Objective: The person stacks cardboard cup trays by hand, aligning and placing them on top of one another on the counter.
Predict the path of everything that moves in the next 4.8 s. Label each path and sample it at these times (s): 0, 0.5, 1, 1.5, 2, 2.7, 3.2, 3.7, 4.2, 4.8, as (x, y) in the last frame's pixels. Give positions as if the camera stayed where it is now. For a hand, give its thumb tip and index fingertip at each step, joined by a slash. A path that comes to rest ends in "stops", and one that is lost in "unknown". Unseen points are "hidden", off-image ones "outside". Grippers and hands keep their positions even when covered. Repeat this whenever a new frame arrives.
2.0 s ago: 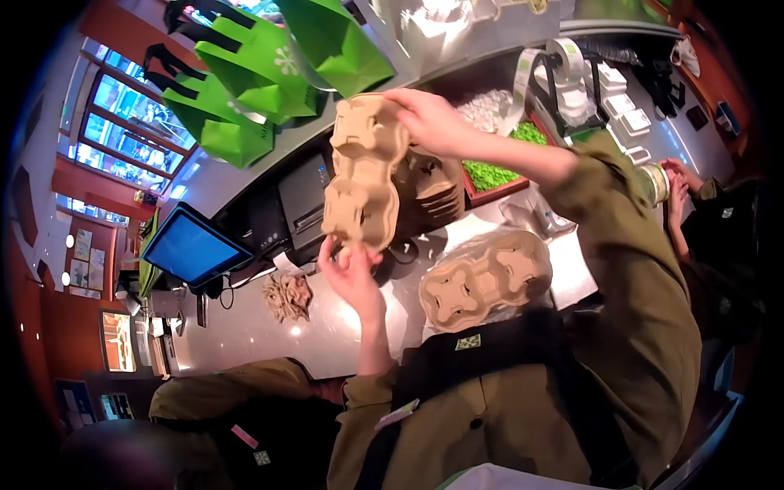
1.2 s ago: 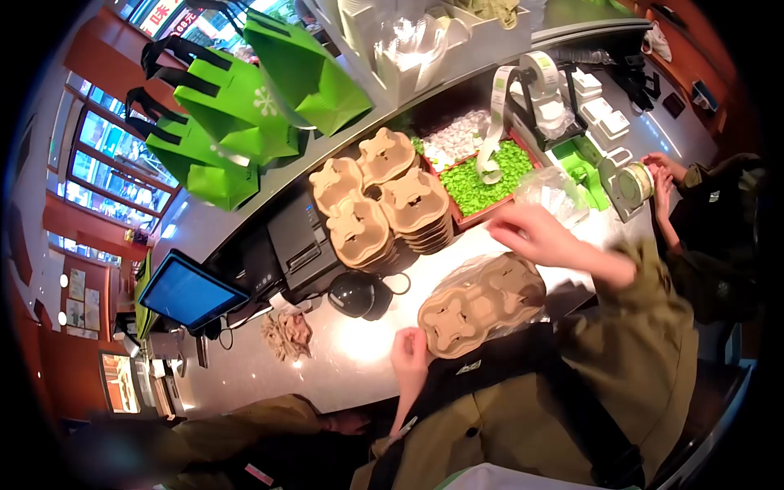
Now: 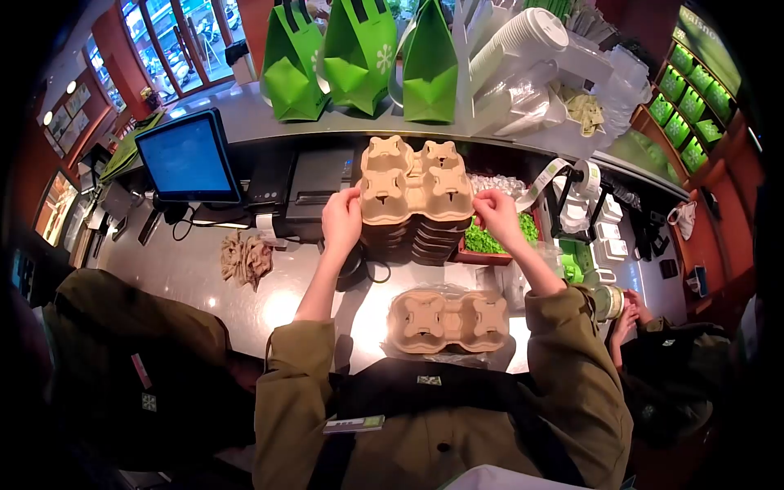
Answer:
brown cardboard two-cup tray: (448, 320) (448, 320) (454, 317) (455, 156) (452, 182) (442, 177) stops
brown cardboard two-cup tray: hidden hidden hidden (454, 319) (454, 319) (448, 319) (436, 155) (420, 143) (417, 149) (418, 151)
left hand: (352, 198)/(355, 192) (394, 317)/(390, 319) (391, 309)/(386, 316) (423, 113)/(416, 106) (457, 174)/(451, 162) (389, 320)/(385, 324) (353, 153)/(350, 146) (365, 148)/(369, 142) (362, 147)/(366, 142) (359, 248)/(362, 245)
right hand: (475, 202)/(475, 202) (514, 314)/(515, 316) (524, 315)/(523, 319) (476, 214)/(471, 229) (502, 255)/(492, 261) (508, 319)/(512, 325) (518, 175)/(520, 169) (473, 157)/(476, 153) (468, 159)/(468, 158) (506, 219)/(499, 218)

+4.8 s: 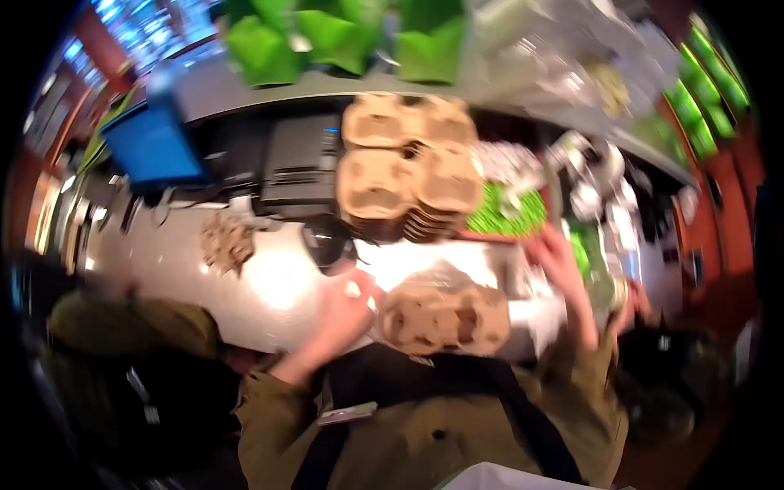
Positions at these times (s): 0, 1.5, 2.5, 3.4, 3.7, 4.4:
brown cardboard two-cup tray: (443, 318) (364, 151) (372, 143) stops
brown cardboard two-cup tray: hidden (425, 323) (447, 314) (404, 172) stops
brown cardboard two-cup tray: hidden hidden hidden (440, 315) (440, 315) (442, 137)
left hand: (340, 247)/(344, 241) (360, 216)/(359, 203) (374, 312)/(372, 317) (382, 318)/(380, 322) (380, 317)/(376, 321) (460, 206)/(426, 179)
right hand: (516, 211)/(507, 208) (389, 132)/(397, 124) (519, 317)/(518, 323) (509, 319)/(507, 323) (508, 320)/(510, 325) (490, 109)/(479, 107)

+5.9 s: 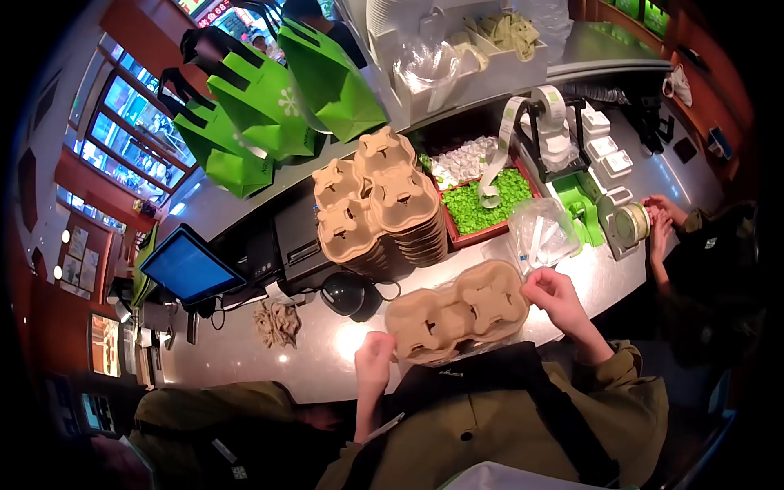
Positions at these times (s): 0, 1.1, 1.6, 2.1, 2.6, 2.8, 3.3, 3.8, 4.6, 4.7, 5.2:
brown cardboard two-cup tray: (457, 312) (357, 162) stops
brown cardboard two-cup tray: hidden (450, 321) (448, 324) (401, 297) (455, 327) (439, 317) (313, 203) (330, 204) stops
brown cardboard two-cup tray: hidden hidden hidden (452, 326) (452, 326) (452, 326) (452, 326) (452, 326) (452, 310) (426, 286) (367, 210)
left hand: (388, 337)/(389, 339) (310, 297)/(312, 295) (406, 342)/(403, 346) (367, 345)/(372, 348) (401, 352)/(400, 353) (392, 361)/(376, 338) (321, 250)/(297, 241) (340, 253)/(316, 247) (392, 339)/(392, 344) (359, 320)/(359, 323) (315, 241)/(315, 241)
right hand: (526, 290)/(524, 285) (500, 260)/(501, 258) (515, 297)/(520, 302) (474, 245)/(478, 242) (527, 298)/(528, 298) (518, 270)/(514, 263) (418, 233)/(408, 200) (517, 283)/(514, 276) (518, 274)/(519, 274) (511, 248)/(512, 243) (431, 187)/(432, 183)

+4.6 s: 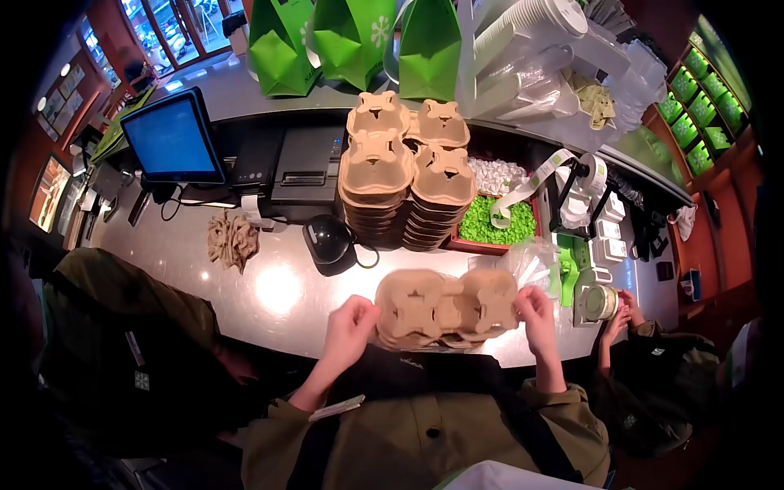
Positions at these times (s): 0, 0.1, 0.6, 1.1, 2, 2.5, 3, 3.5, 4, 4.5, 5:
brown cardboard two-cup tray: (447, 304) (448, 270) (408, 170) (403, 178) stops
brown cardboard two-cup tray: hidden (434, 328) (434, 328) (435, 312) (441, 295) (433, 319) (434, 331) (481, 191) (440, 136) (448, 161) (443, 161)
left hand: (375, 309)/(371, 314) (360, 276)/(358, 279) (339, 172)/(336, 172) (381, 314)/(377, 316) (367, 288)/(366, 283) (365, 330)/(363, 322) (369, 351)/(371, 328) (348, 294)/(346, 268) (444, 141)/(437, 123) (475, 166)/(464, 122) (410, 178)/(419, 158)
right hand: (517, 297)/(517, 298) (533, 272)/(534, 268) (478, 182)/(477, 179) (492, 317)/(493, 321) (509, 318)/(509, 319) (501, 333)/(504, 328) (493, 335)/(491, 332) (517, 268)/(510, 255) (456, 181)/(442, 191) (515, 300)/(507, 303) (498, 320)/(496, 322)

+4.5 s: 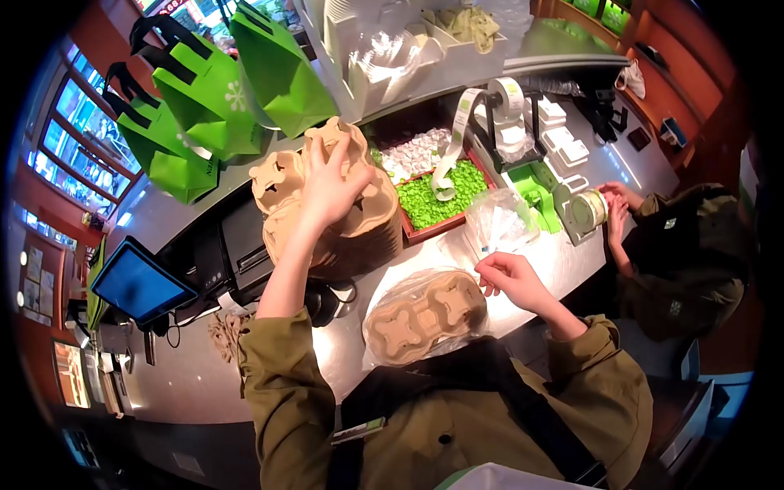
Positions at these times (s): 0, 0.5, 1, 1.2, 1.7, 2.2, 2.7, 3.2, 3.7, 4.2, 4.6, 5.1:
brown cardboard two-cup tray: (425, 316) (425, 316) (428, 316) (427, 317) (293, 139) (302, 147) (303, 154) stops
brown cardboard two-cup tray: hidden hidden hidden hidden (423, 320) (423, 320) (423, 320) (421, 316) (422, 317) (424, 312) (417, 325) (282, 203)
left hand: (371, 171)/(343, 135) (313, 225)/(310, 203) (376, 343)/(376, 350) (371, 346)/(371, 354) (229, 188)/(223, 183) (248, 195)/(245, 183) (241, 262)/(242, 261) (377, 345)/(372, 349) (375, 346)/(374, 351) (353, 335)/(353, 339) (338, 342)/(337, 341) (256, 213)/(249, 200)
right hand: (483, 270)/(478, 276) (485, 289)/(487, 291) (485, 288)/(486, 294) (485, 289)/(487, 294) (364, 126)/(360, 113) (362, 128)/(361, 116) (386, 160)/(378, 147) (476, 291)/(483, 296) (479, 289)/(483, 293) (491, 305)/(496, 309) (489, 319)/(483, 311) (295, 252)/(290, 254)

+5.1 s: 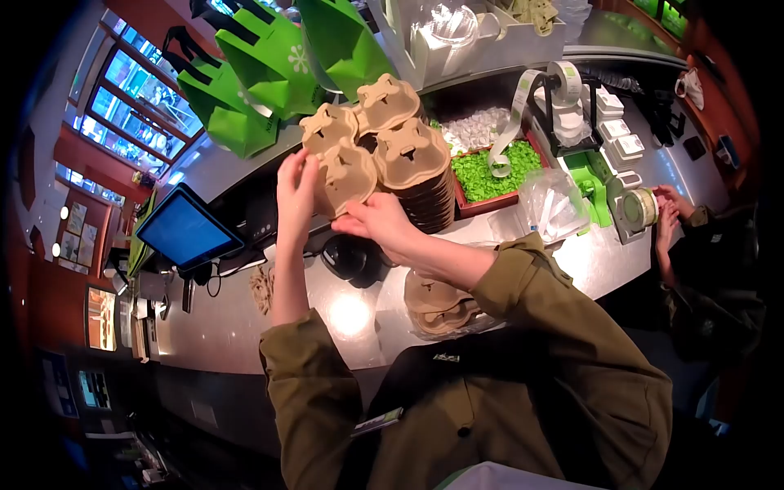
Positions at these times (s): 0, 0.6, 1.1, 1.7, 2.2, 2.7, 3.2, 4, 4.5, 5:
brown cardboard two-cup tray: (451, 300) (464, 280) (376, 165) (389, 153) stops
brown cardboard two-cup tray: hidden hidden (451, 280) (469, 279) (508, 310) (453, 306) (456, 302) (428, 302) (427, 312) (435, 295)
left hand: (311, 162)/(305, 152) (405, 294)/(402, 290) (296, 208)/(292, 191) (404, 298)/(403, 294) (461, 286)/(460, 274) (411, 317)/(415, 302) (408, 321)/(408, 311) (388, 301)/(383, 297) (397, 307)/(397, 308) (394, 315)/(393, 319)
right hand: (346, 203)/(340, 205) (527, 279)/(524, 277) (469, 148)/(466, 136) (525, 258)/(523, 257) (525, 288)/(528, 289) (519, 320)/(521, 309) (530, 279)/(536, 281) (504, 258)/(502, 258) (507, 267)/(513, 270) (514, 275)/(518, 281)

